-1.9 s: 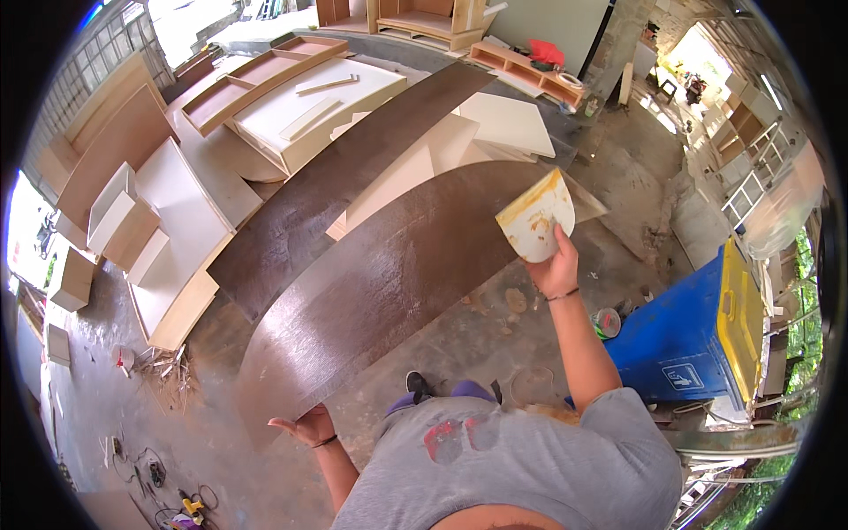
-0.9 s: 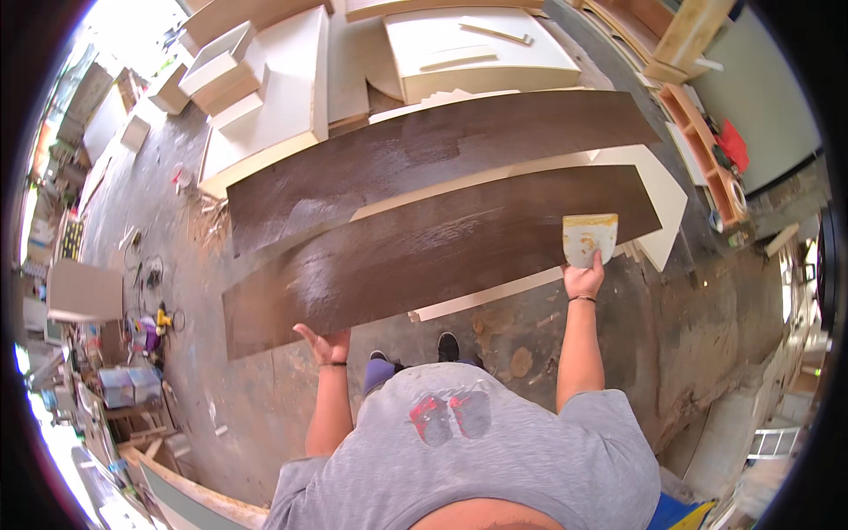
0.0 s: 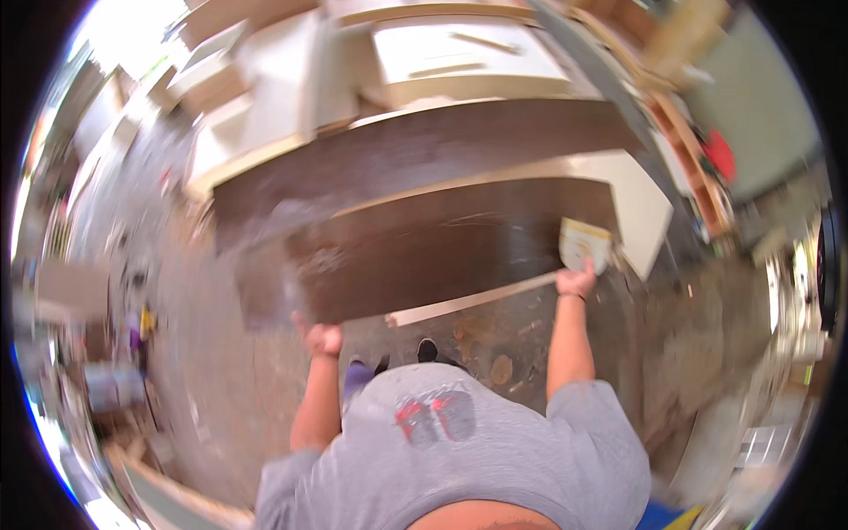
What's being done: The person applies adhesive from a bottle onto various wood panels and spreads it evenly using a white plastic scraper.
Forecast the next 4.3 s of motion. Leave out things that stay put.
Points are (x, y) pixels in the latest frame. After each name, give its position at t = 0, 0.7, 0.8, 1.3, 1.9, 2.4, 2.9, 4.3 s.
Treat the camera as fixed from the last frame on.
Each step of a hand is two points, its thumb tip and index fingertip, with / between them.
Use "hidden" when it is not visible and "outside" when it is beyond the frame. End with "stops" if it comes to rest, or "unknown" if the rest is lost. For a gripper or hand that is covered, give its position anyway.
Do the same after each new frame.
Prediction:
dark brown laminate sheet: (431, 248) (489, 311) (484, 329) (560, 331) (622, 283) (603, 266) (611, 241) (588, 288)
white plastic scraper: (584, 246) (609, 307) (616, 321) (643, 317) (639, 260) (628, 249) (640, 221) (602, 245)
left hand: (293, 314)/(313, 296) (254, 348)/(280, 309) (257, 355)/(285, 313) (339, 426)/(350, 388) (447, 443)/(442, 412) (480, 398)/(482, 379) (505, 369)/(509, 358) (487, 393)/(471, 396)
right hand: (589, 257)/(585, 245) (615, 322)/(613, 307) (621, 336)/(620, 321) (651, 327)/(647, 317) (650, 266)/(644, 260) (637, 251)/(633, 250) (649, 224)/(646, 222) (621, 252)/(614, 253)

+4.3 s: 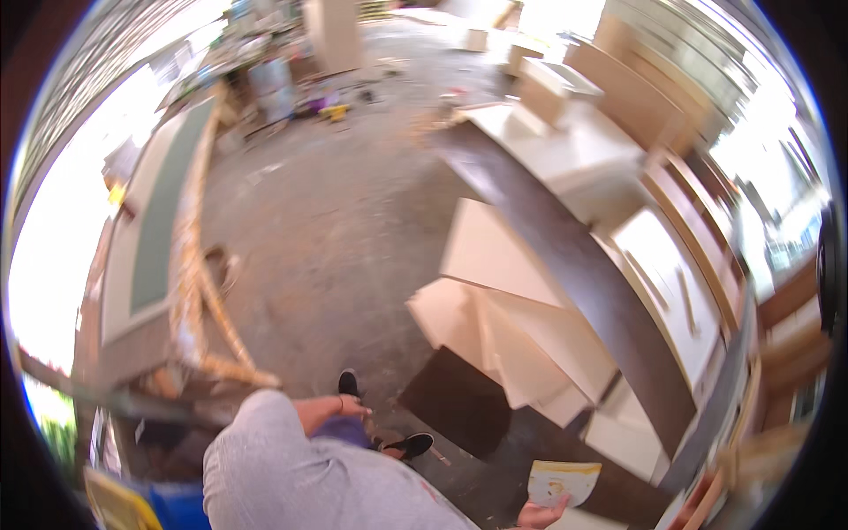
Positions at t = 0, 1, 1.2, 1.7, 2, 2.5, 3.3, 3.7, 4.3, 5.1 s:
white plastic scraper: (562, 482) (368, 192) (348, 145) (237, 142) (203, 123) (194, 130) (234, 105) (204, 129) (162, 249) (170, 197)
green laminate sheet: (162, 205) (180, 225) (186, 233) (222, 261) (236, 259) stops
left hand: (377, 413)/(367, 404) (198, 256)/(182, 259) (181, 252)/(165, 264) (174, 241)/(162, 253) (228, 159)/(225, 157) (191, 352)/(199, 371) (172, 237)/(161, 250) (217, 131)/(210, 143) (167, 236)/(174, 253) (175, 186)/(176, 203)
right hand: (562, 504)/(557, 499) (374, 190)/(376, 188) (350, 146)/(351, 146) (244, 129)/(240, 136) (210, 114)/(206, 121) (197, 123)/(196, 129) (237, 98)/(236, 102) (211, 121)/(207, 127) (184, 194)/(174, 198) (200, 145)/(195, 144)

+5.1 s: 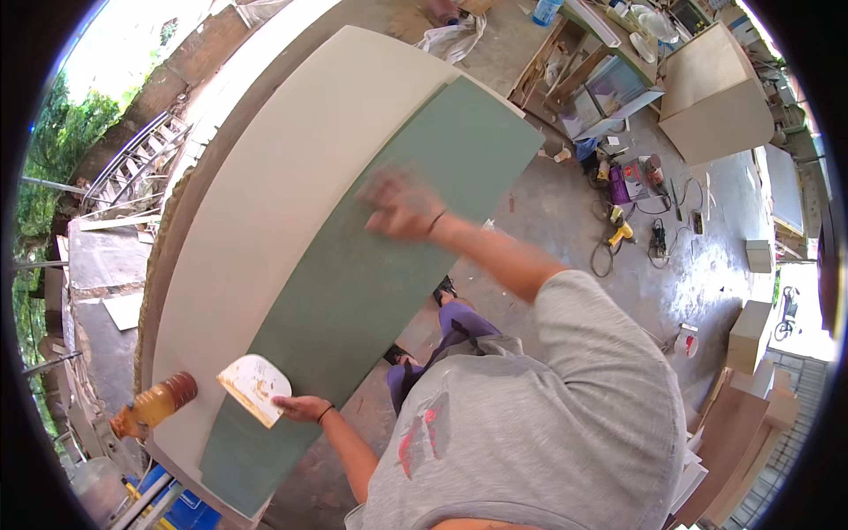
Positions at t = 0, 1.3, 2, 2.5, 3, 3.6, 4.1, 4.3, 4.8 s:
white plastic scraper: (254, 388) (271, 358) (380, 268) (550, 213) (442, 144) (390, 149) (404, 148) (410, 147) (440, 146)
plastic bottle of amber adhesive: (154, 405) (154, 405) (154, 405) (152, 391) (191, 522) outside outside outside (237, 474)
left hand: (268, 400)/(266, 394) (284, 372)/(299, 360) (277, 375)/(273, 376) (151, 364)/(146, 386) outside/(164, 511) (293, 526)/outside (284, 522)/outside (280, 519)/(258, 529) (257, 450)/(231, 445)
right hand: (385, 214)/(378, 187) (494, 122)/(502, 103) (402, 282)/(383, 269) (557, 231)/(546, 211) (458, 160)/(443, 144) (408, 160)/(394, 150) (424, 159)/(406, 149) (429, 158)/(410, 148) (456, 161)/(443, 147)

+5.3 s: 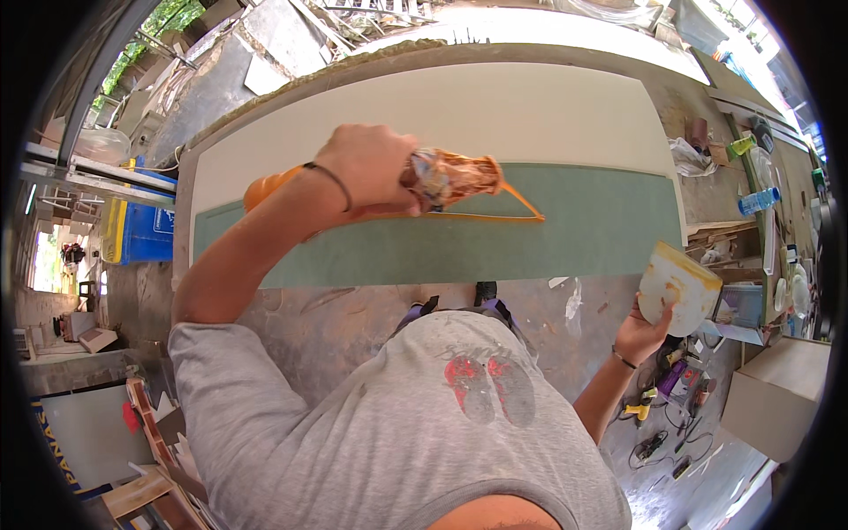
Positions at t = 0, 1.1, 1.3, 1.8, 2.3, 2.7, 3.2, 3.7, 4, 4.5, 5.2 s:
white plastic scraper: (678, 288) (292, 258) (312, 241) (345, 233) (323, 229) (320, 229) (362, 227) (241, 243) (201, 257) (208, 249) (212, 281)
green laminate sheet: (444, 236) (444, 236) (444, 236) (444, 236) (444, 236) (444, 236) (361, 241) (338, 239) (318, 231) (294, 241) (255, 261)
plastic bottle of amber adhesive: (378, 189) (178, 317) (177, 270) (221, 150) (226, 162) stops
left hand: (407, 207)/(397, 164) (193, 306)/(170, 291) (188, 257)/(171, 247) (246, 139)/(226, 139) (245, 171)/(227, 162) (230, 285)/(229, 291) (226, 290)/(227, 286) (214, 292)/(214, 286) (213, 289)/(215, 282) (223, 296)/(230, 290) (228, 295)/(232, 288)
right hand: (669, 305)/(670, 288) (317, 259)/(301, 250) (335, 251)/(322, 238) (352, 241)/(354, 230) (327, 245)/(335, 230) (324, 243)/(328, 221) (355, 243)/(368, 229) (234, 243)/(242, 234) (197, 262)/(202, 256) (214, 265)/(212, 251) (217, 293)/(220, 286)

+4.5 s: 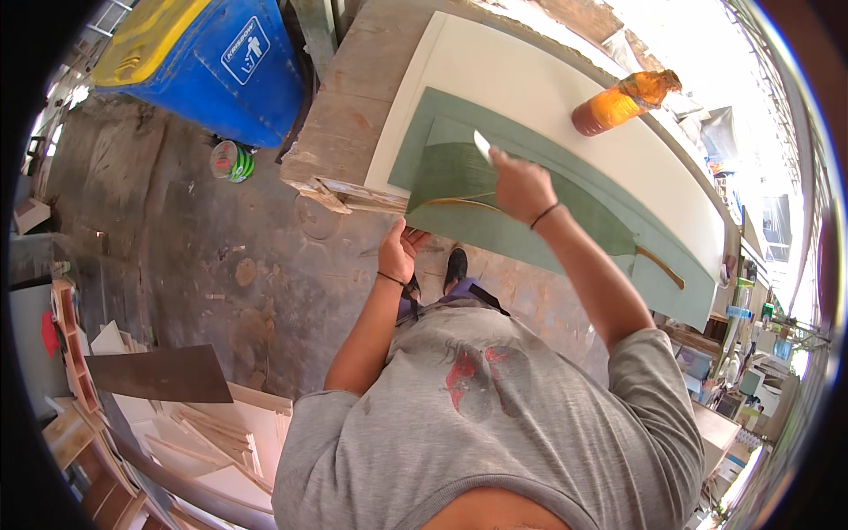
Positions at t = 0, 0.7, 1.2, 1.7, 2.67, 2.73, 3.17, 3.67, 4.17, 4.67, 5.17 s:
white plastic scraper: (486, 150) (433, 192) (529, 199) (559, 194) (527, 251) (577, 227) (533, 287) (551, 287) (592, 269) (634, 249) (657, 248)
green laminate sheet: (576, 209) (570, 216) (580, 219) (562, 231) (550, 225) stops
left hand: (403, 217)/(414, 212) (385, 214)/(412, 210) (358, 211)/(368, 219) (454, 122)/(440, 120) (448, 121)/(434, 124) (447, 121)/(435, 122) (432, 116)/(417, 112) (366, 334)/(354, 338) (419, 315)/(417, 317) (431, 338)/(427, 340) (477, 376)/(471, 376)
right hand: (497, 182)/(488, 157) (447, 217)/(447, 206) (544, 229)/(529, 198) (559, 215)/(553, 197) (556, 280)/(539, 259) (596, 255)/(584, 233) (564, 293)/(548, 280) (560, 297)/(553, 290) (603, 287)/(592, 273) (642, 270)/(633, 254) (657, 267)/(650, 248)

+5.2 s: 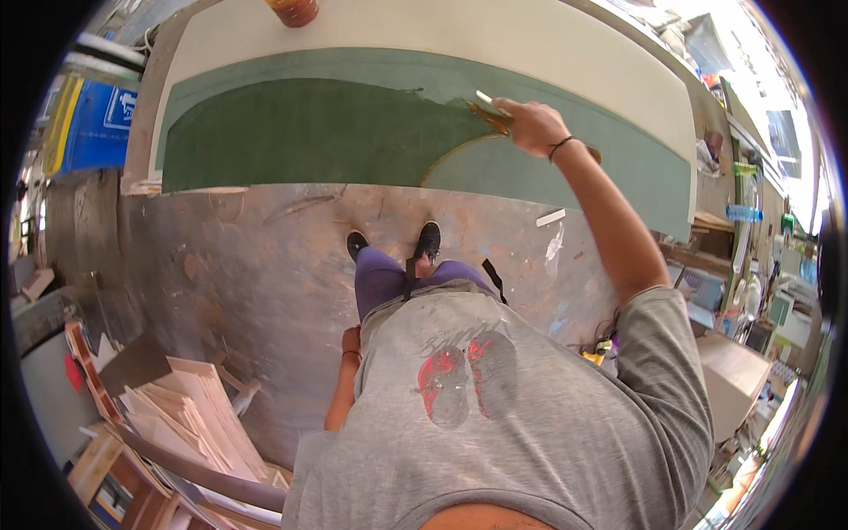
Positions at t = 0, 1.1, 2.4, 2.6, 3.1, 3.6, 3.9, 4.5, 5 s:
white plastic scraper: (493, 103) (547, 122) (561, 257) (626, 165) (651, 186) (620, 143) (511, 120) (590, 178) (635, 202)
left hand: (361, 326)/(359, 326) (439, 364)/(439, 363) (488, 326)/(487, 325) (490, 323)/(488, 322) (488, 319)/(487, 318) (495, 302)/(496, 303) (489, 338)/(489, 336) (456, 309)/(459, 306) (502, 268)/(502, 265)
right hand: (507, 132)/(481, 108) (556, 142)/(535, 129) (585, 244)/(565, 242) (640, 183)/(624, 172) (662, 210)/(651, 194) (634, 154)/(624, 136) (531, 136)/(517, 124) (615, 187)/(595, 165) (657, 213)/(637, 198)

